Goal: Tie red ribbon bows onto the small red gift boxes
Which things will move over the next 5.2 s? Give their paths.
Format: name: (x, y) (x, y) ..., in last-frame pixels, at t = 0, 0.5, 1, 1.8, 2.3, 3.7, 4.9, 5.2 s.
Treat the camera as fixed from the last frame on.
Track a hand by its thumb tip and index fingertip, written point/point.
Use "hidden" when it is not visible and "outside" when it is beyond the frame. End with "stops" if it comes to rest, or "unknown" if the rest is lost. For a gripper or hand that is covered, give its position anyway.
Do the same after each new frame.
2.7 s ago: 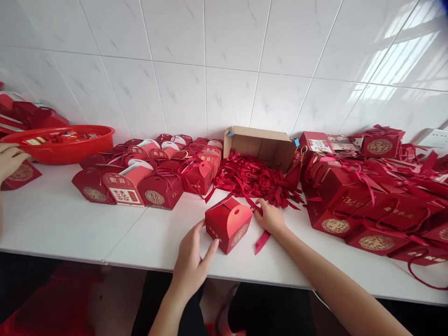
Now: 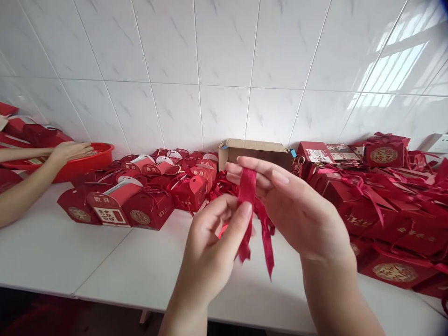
small red gift box: (225, 231) (225, 231) (225, 231) (219, 231) (222, 236) (223, 232) (233, 236) (233, 236)
red satin ribbon: (247, 194) (300, 232) (282, 222) (262, 257) (263, 258) hidden (232, 243) (222, 218)
right hand: (272, 174)/(242, 163) (282, 154)/(276, 152) (292, 152)/(293, 148) (235, 216)/(242, 227) (228, 219)/(236, 230) unknown

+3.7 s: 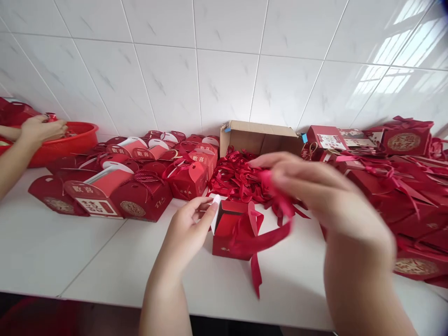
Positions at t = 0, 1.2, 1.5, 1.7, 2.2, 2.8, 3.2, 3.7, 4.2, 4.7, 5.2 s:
small red gift box: (235, 231) (244, 232) (244, 232) (245, 231) (242, 229) (239, 229) (241, 231) (245, 228) (242, 223) stops
red satin ribbon: hidden (244, 240) (230, 211) (248, 213) (247, 205) (245, 205) (246, 205) (254, 205) (252, 200) stops
left hand: (219, 203)/(217, 199) (202, 201)/(200, 206) (149, 199)/(134, 190) (224, 214)/(221, 212) (205, 215)/(198, 219) (208, 223)/(205, 200) (208, 200)/(208, 192) (205, 189)/(202, 202) (194, 191)/(197, 196) (191, 190)/(197, 194) (193, 194)/(193, 198)

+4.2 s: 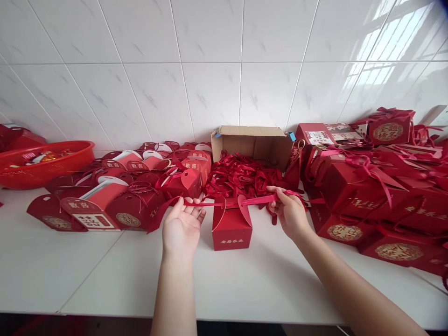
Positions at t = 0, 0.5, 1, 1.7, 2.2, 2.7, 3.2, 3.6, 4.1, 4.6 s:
small red gift box: (232, 225) (230, 225) (230, 225) (230, 224) (231, 224) (229, 225) (228, 231) (226, 241) (232, 250) (236, 256)
red satin ribbon: (242, 202) (240, 202) (240, 201) (239, 204) (240, 203) (240, 200) (244, 183) (240, 179) (256, 182) (241, 136)
left hand: (185, 198)/(188, 202) (182, 198)/(188, 201) (184, 201)/(186, 205) (178, 210)/(183, 216) (180, 207)/(182, 206) (168, 175)/(173, 178) (207, 144)/(214, 150) (211, 136)/(216, 141) (221, 139)/(223, 140) (237, 147)/(234, 151)
right hand: (276, 186)/(269, 189) (270, 189)/(269, 192) (270, 192)/(274, 195) (278, 194)/(284, 192) (274, 195)/(277, 192) (286, 169)/(281, 165) (261, 135)/(255, 133) (251, 135)/(245, 136) (272, 133)/(267, 134) (256, 142)/(248, 145)

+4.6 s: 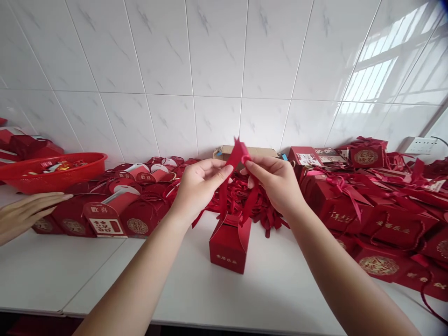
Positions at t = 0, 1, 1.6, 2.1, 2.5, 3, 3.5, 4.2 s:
small red gift box: (230, 245) (230, 247) (231, 244) (231, 245) (233, 247) (236, 251) (236, 252) (238, 255)
red satin ribbon: (237, 159) (232, 193) (234, 229) (232, 231) (236, 233) (238, 238) (239, 238) (249, 228)
left hand: (234, 166)/(232, 169) (221, 176)/(223, 163) (191, 225)/(195, 216) (226, 230)/(223, 221) (228, 232)/(222, 237) (224, 234)/(205, 241) (226, 236)/(212, 246) (238, 218)/(241, 203)
right hand: (247, 163)/(242, 165) (247, 184)/(236, 184) (291, 242)/(291, 233) (245, 231)/(255, 241) (251, 227)/(257, 243) (255, 240)/(263, 248) (260, 234)/(266, 250) (255, 226)/(251, 230)

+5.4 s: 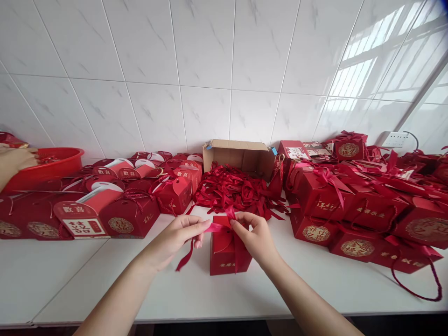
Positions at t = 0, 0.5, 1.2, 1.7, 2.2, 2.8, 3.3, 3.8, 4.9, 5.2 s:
small red gift box: (230, 247) (223, 249) (224, 251) (224, 250) (225, 256) (224, 258) stops
red satin ribbon: (227, 223) (230, 217) (224, 224) (225, 229) (229, 231) (225, 232) (226, 234) (222, 234) (226, 245) (226, 245)
left hand: (212, 221)/(200, 243) (230, 177)/(238, 201) (220, 230)/(214, 233) (217, 233)/(220, 237) (222, 227)/(224, 227) (217, 232)/(224, 231) (218, 231)/(223, 233) (219, 224)/(222, 230) (226, 227)/(224, 238) (221, 223)/(225, 233)
right hand: (231, 220)/(228, 224) (224, 220)/(240, 237) (224, 223)/(238, 225) (224, 236)/(223, 231) (225, 230)/(223, 242) (237, 237)/(231, 232) (230, 223)/(225, 219) (238, 241)/(217, 248) (238, 249)/(218, 258) (238, 249)/(218, 262)

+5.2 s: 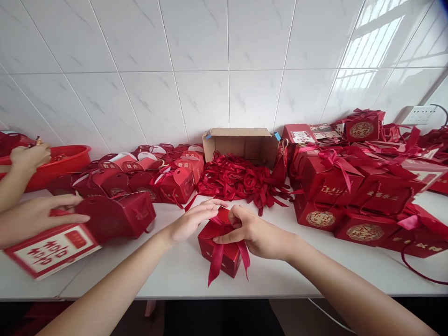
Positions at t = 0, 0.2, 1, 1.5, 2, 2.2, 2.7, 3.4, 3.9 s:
small red gift box: (221, 245) (222, 247) (225, 249) (225, 250) (225, 251) (223, 253) (223, 255) (227, 255) (227, 257)
red satin ribbon: (224, 231) (224, 230) (229, 227) (230, 228) (229, 231) (227, 230) (229, 234) (236, 233) (232, 232)
left hand: (218, 210)/(223, 220) (226, 217)/(212, 225) (229, 223)/(210, 230) (232, 230)/(223, 232) (229, 237)/(222, 234) (225, 221)/(213, 237) (231, 230)/(205, 233) (235, 228)/(211, 237) (231, 229)/(228, 236)
right hand: (235, 235)/(216, 247) (236, 235)/(221, 250) (241, 218)/(249, 216) (243, 218)/(250, 218) (245, 221)/(254, 221) (243, 223)/(251, 225) (247, 220)/(258, 220) (252, 221)/(262, 221) (252, 222)/(263, 222)

